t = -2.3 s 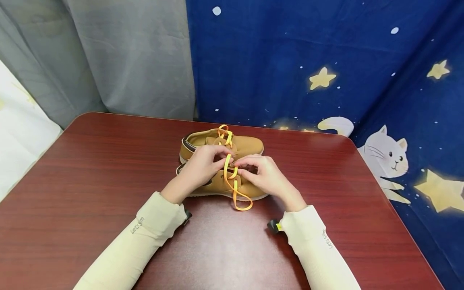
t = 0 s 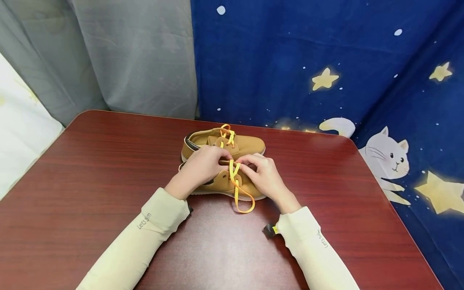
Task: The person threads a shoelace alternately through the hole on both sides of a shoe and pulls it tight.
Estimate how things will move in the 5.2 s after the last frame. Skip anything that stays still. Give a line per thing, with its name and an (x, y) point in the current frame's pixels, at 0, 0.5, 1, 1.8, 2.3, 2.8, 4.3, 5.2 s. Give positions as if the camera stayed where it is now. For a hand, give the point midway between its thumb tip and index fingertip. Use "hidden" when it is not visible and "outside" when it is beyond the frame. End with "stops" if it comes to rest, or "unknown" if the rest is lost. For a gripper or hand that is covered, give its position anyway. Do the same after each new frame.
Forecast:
yellow-orange shoelace: (235, 181) (235, 179) (238, 180) (242, 173) (241, 171) (225, 170) (208, 180) (209, 172)
left hand: (229, 167) (222, 162) (227, 169) (211, 169) (187, 177) (150, 208) (167, 244) (186, 169)

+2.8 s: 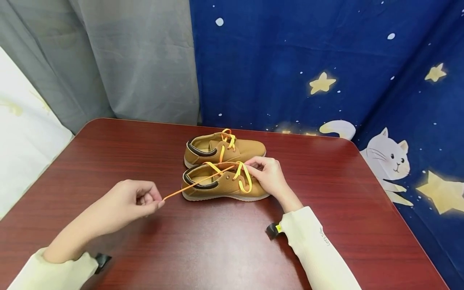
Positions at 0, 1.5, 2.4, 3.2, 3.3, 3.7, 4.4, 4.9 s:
yellow-orange shoelace: (225, 172) (209, 181) (210, 173) (217, 173) (218, 174) (219, 173) (220, 171) (233, 168)
left hand: (154, 207) (170, 243) (187, 170) (198, 153) (202, 155) (205, 159) (215, 157) (225, 159)

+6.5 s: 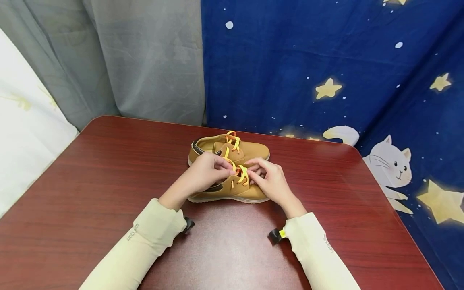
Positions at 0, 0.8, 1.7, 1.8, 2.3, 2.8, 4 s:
yellow-orange shoelace: (239, 171) (233, 171) (222, 200) (221, 202) (221, 204) (222, 203) (230, 187)
left hand: (230, 174) (225, 182) (225, 183) (225, 183) (224, 182) (204, 164) (211, 160)
right hand: (242, 169) (226, 195) (205, 256) (203, 265) (197, 289) (202, 273) (219, 212)

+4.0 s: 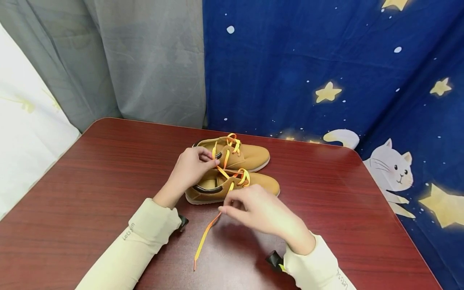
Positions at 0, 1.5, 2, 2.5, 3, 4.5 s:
left hand: (211, 161) (224, 171) (226, 179) (225, 178) (225, 175) (224, 169)
right hand: (219, 214) (228, 171) (230, 169) (230, 169) (228, 169) (233, 128)

